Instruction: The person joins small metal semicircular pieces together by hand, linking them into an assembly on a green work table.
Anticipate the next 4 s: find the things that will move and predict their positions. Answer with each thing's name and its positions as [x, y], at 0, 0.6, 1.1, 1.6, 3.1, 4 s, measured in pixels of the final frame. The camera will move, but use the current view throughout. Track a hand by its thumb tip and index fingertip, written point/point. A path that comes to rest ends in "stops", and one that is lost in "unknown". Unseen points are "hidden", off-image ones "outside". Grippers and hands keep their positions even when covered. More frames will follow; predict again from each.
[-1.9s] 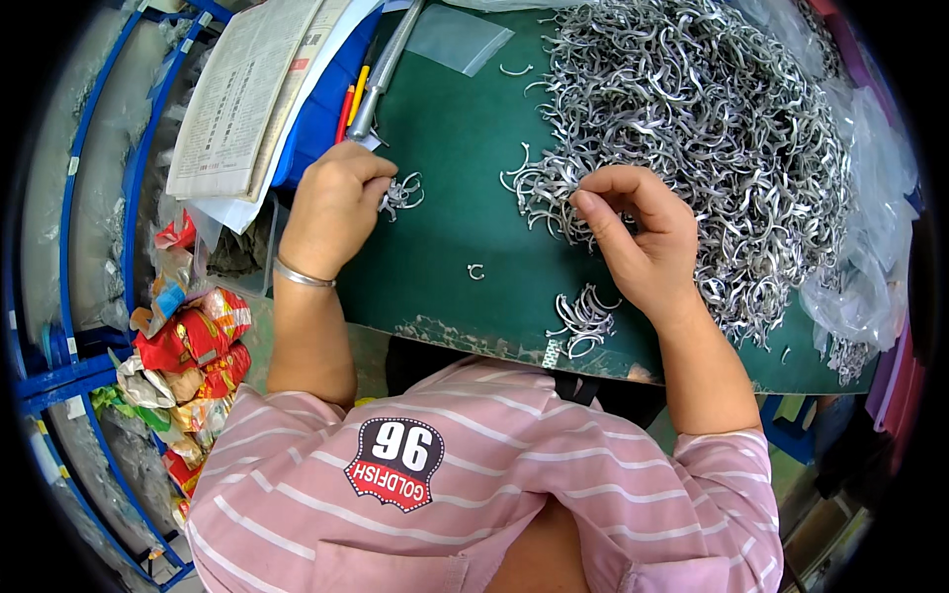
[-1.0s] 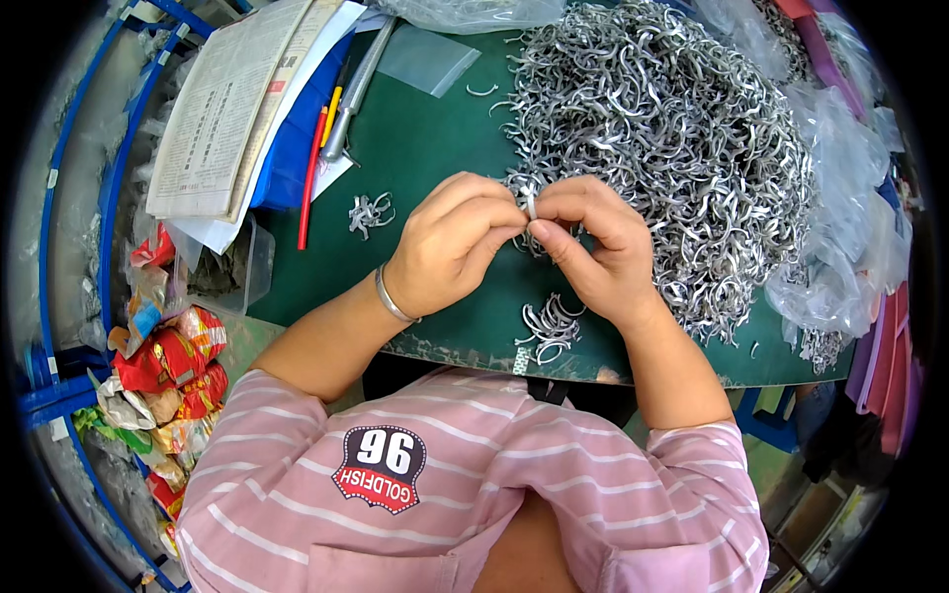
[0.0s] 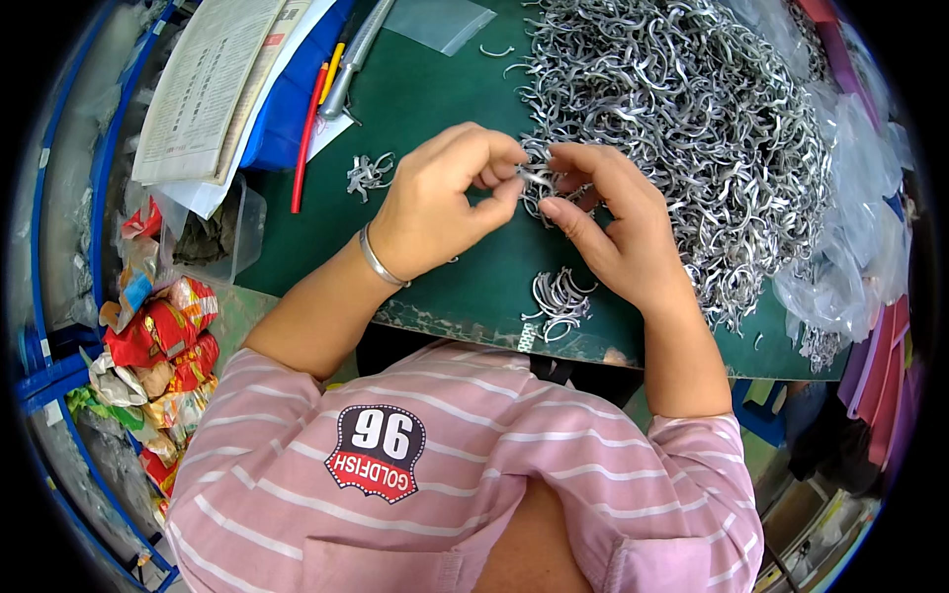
curved silver metal piece: [534, 175] [535, 185] [544, 198] [542, 290] hidden hidden
left hand: [509, 181]/[513, 156] [526, 209]/[525, 184] [515, 183]/[524, 172] [482, 167]/[483, 156] [495, 173]/[491, 157] [500, 139]/[496, 133]
right hand: [550, 203]/[552, 176] [552, 206]/[551, 190] [571, 197]/[564, 187] [562, 294]/[562, 283] [565, 284]/[558, 276] [552, 209]/[551, 190]

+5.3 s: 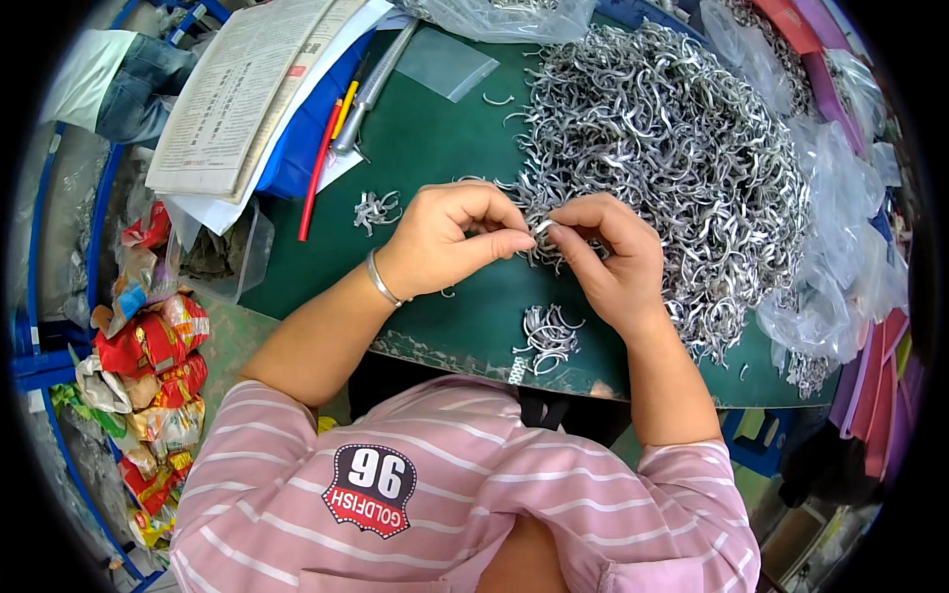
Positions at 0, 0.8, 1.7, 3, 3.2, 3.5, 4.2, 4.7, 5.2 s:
curved silver metal piece: hidden hidden hidden hidden hidden [517, 224] [543, 236] [533, 322] hidden
left hand: [516, 242]/[514, 233] [517, 242]/[519, 231] [475, 207]/[475, 199] [469, 218]/[472, 208] [484, 212]/[479, 206] [506, 224]/[504, 219] [515, 241]/[519, 228] [498, 237]/[494, 222] [506, 240]/[501, 230]
right hand: [552, 230]/[555, 217] [590, 196]/[571, 186] [553, 317]/[555, 307] [798, 292]/[804, 284] [800, 287]/[806, 277] [588, 227]/[587, 199] [571, 227]/[558, 220] [554, 327]/[551, 320] [538, 264]/[545, 244]

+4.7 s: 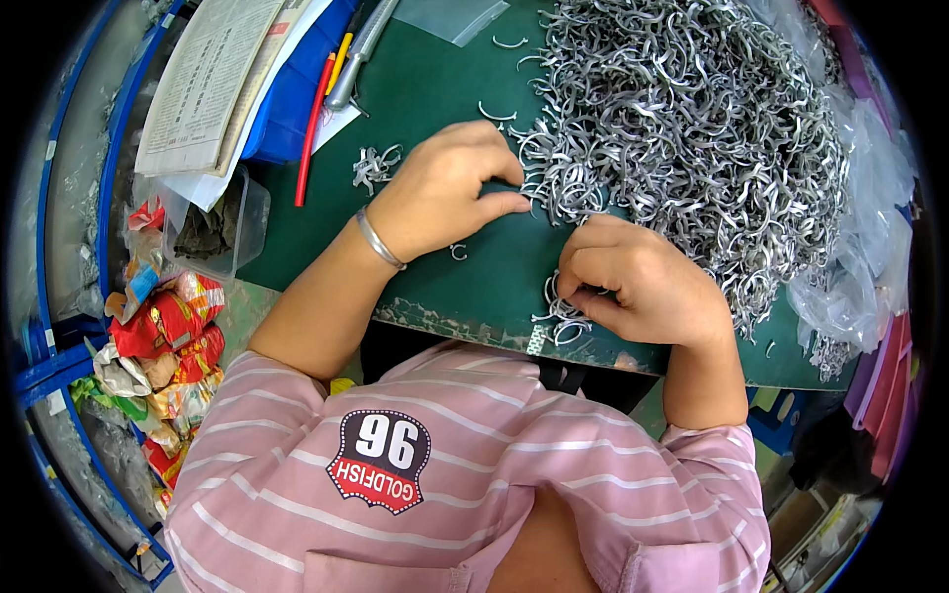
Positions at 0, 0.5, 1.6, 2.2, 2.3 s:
curved silver metal piece: hidden hidden [558, 199] [848, 273] [853, 283]
left hand: [516, 193]/[511, 177] [525, 197]/[519, 186] [532, 207]/[531, 192] [491, 118]/[486, 108] [492, 121]/[488, 111]
right hand: [578, 294]/[575, 288] [562, 225]/[570, 203] [574, 212]/[580, 199] [848, 282]/[854, 276] [849, 286]/[855, 282]

